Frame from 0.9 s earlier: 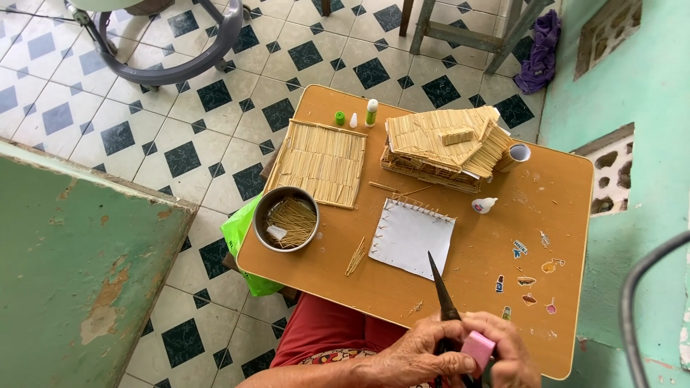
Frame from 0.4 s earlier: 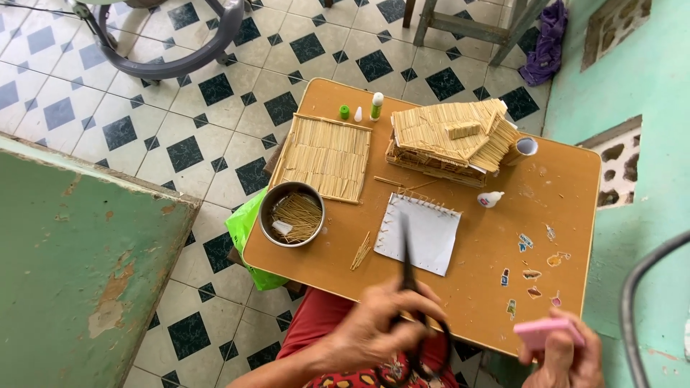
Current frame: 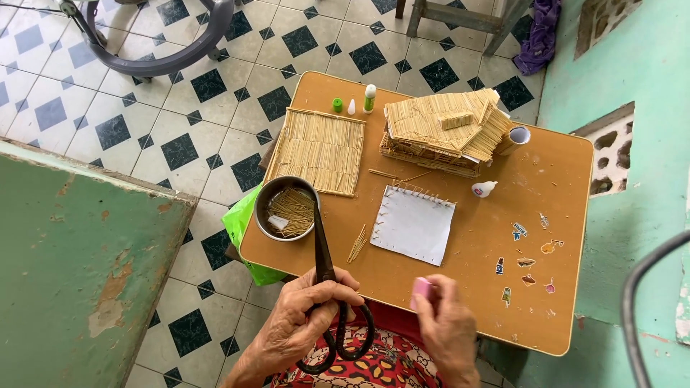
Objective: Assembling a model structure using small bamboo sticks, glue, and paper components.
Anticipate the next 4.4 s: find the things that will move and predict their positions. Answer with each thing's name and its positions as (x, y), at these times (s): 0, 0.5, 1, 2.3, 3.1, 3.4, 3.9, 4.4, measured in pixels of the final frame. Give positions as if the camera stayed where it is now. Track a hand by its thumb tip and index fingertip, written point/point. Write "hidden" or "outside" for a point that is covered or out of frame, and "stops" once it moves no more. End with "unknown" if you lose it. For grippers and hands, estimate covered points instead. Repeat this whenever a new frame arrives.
black scissors: (326, 275) (341, 273) (376, 271) (498, 265) (498, 253) (495, 252) (503, 255) (513, 256)
small pink block: (423, 291) (514, 276) (440, 288) (610, 173) (635, 234) (609, 268) (564, 311) (523, 325)
left hand: (335, 298)/(360, 303) (354, 294)/(373, 300) (393, 294)/(405, 299) (481, 286)/(496, 294) (487, 275)/(496, 272) (485, 273)/(491, 275) (488, 273)/(502, 271) (494, 277)/(510, 272)
right hand: (418, 297)/(430, 281) (510, 271)/(515, 263) (433, 288)/(441, 275) (620, 170)/(616, 172) (642, 230)/(645, 234) (602, 261)/(616, 263) (558, 309)/(568, 302) (521, 329)/(532, 316)

